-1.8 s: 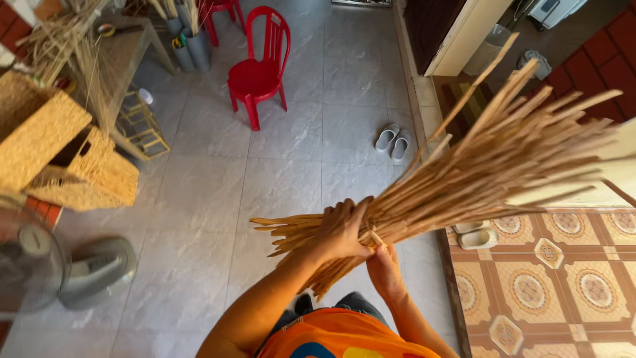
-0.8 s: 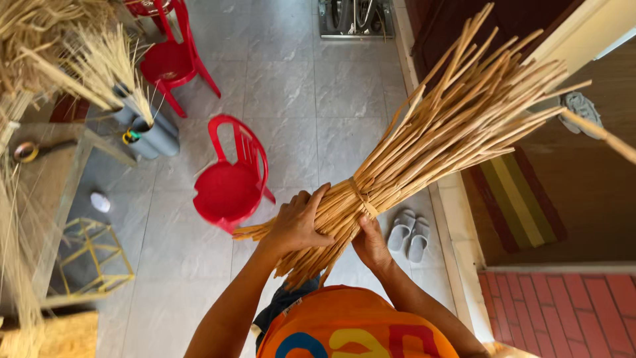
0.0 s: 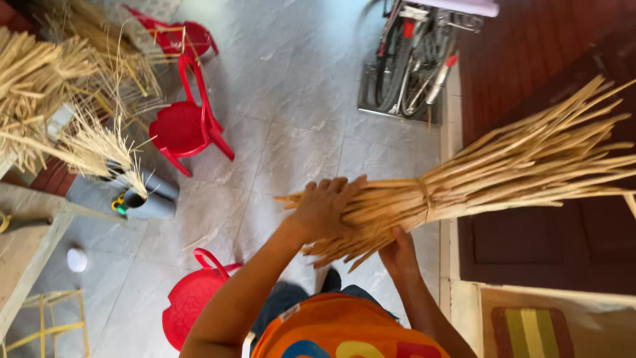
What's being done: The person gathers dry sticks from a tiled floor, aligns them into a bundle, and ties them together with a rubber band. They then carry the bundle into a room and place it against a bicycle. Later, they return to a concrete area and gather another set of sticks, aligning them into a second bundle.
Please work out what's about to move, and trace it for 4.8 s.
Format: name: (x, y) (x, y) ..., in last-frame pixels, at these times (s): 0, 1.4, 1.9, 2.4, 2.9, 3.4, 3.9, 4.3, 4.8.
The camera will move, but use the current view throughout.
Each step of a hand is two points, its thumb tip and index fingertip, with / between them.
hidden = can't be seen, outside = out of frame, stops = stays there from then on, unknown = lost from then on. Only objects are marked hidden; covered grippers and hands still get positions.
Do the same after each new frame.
tied bundle of dry sticks: (467, 184) outside outside outside hidden hidden hidden hidden hidden
left hand: (355, 239)/(362, 175) outside unknown
right hand: (397, 225)/(387, 205) outside (459, 4)/(450, 14) outside outside outside outside outside outside

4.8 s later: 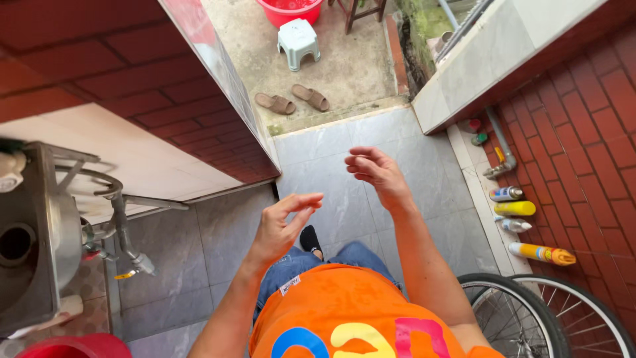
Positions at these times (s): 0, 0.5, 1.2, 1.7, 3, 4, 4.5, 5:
left hand: (312, 209)/(321, 197) (324, 90)/(333, 80) outside outside outside outside outside outside
right hand: (359, 158)/(352, 151) (377, 68)/(372, 65) outside outside outside outside outside outside

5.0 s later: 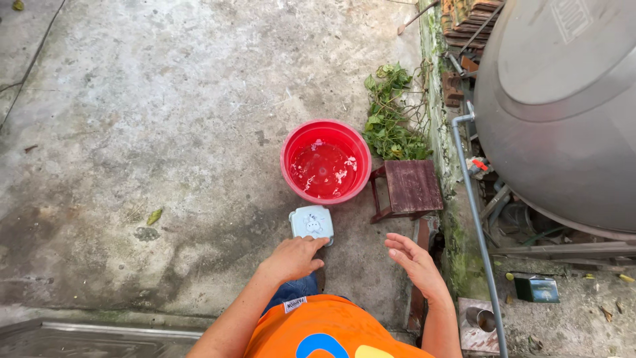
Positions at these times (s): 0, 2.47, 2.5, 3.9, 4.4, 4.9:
right hand: (392, 253)/(388, 237) outside outside outside outside outside

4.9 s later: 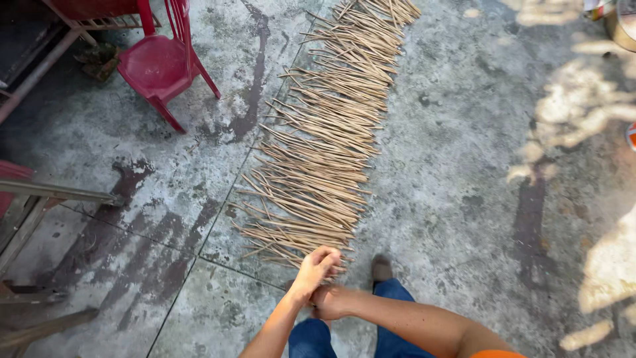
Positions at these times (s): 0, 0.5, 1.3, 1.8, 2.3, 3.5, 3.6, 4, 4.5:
untied bundle of dry sticks: (303, 209) (303, 209) (302, 230) (303, 218) (308, 204) stops
left hand: (334, 257)/(336, 258) (290, 261)/(281, 264) (268, 262)/(267, 278) (282, 235)/(277, 251) (308, 220)/(284, 236) (306, 209)/(293, 221) (306, 210)/(293, 221) (310, 213)/(292, 228) (309, 212)/(291, 229)
right hand: (313, 320)/(309, 307) (331, 263)/(327, 261) (311, 237)/(301, 230) (315, 240)/(304, 235) (326, 220)/(314, 213) (332, 190)/(324, 184) (327, 172)/(323, 161) (328, 160)/(334, 143) (323, 168)/(328, 161)

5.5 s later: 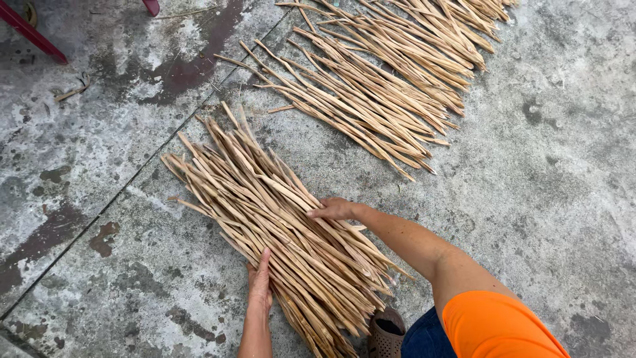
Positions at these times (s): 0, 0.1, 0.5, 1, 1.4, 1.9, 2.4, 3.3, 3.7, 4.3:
untied bundle of dry sticks: (283, 234) (283, 233) (282, 246) (285, 248) (285, 249) (203, 177) (252, 172) (237, 181) (233, 178) (230, 195)
left hand: (269, 251)/(245, 262) (268, 253)/(248, 259) (265, 256)/(276, 252) (271, 260)/(269, 248) (276, 255)/(285, 250) (270, 257)/(246, 213) (281, 263)/(254, 209) (282, 267)/(269, 228) (278, 264)/(268, 232) (280, 255)/(278, 234)
right hand: (306, 217)/(320, 200) (305, 219)/(316, 204) (289, 248)/(293, 235) (284, 243)/(296, 216) (284, 255)/(297, 220) (274, 262)/(260, 183) (289, 269)/(253, 204) (289, 266)/(272, 228) (297, 247)/(298, 222) (289, 260)/(267, 203)

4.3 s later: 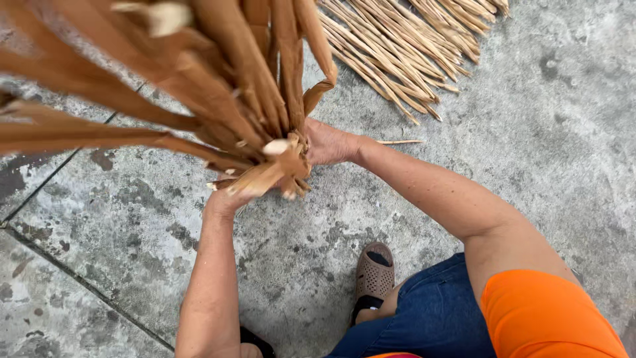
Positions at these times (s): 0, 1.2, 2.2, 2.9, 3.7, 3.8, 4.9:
untied bundle of dry sticks: (234, 109) (205, 166) (230, 191) (232, 193) (229, 195) (229, 195) (231, 191)
long thin dry stick: hidden (207, 112) (207, 112) (207, 112) (211, 111) (212, 110) (275, 108)
short thin dry stick: (388, 142) (388, 142) (321, 137) hidden hidden hidden hidden
left hand: (281, 178)/(280, 161) (254, 190)/(252, 169) (250, 211)/(236, 221) (230, 221)/(234, 222) (231, 220)/(232, 220) (231, 220)/(233, 219) (244, 219)/(239, 215)
right hand: (291, 179)/(271, 123) (238, 187)/(237, 134) (319, 136)/(324, 133) (281, 177)/(279, 175) (264, 153)/(268, 141) (267, 149)/(270, 139) (263, 176)/(265, 146)

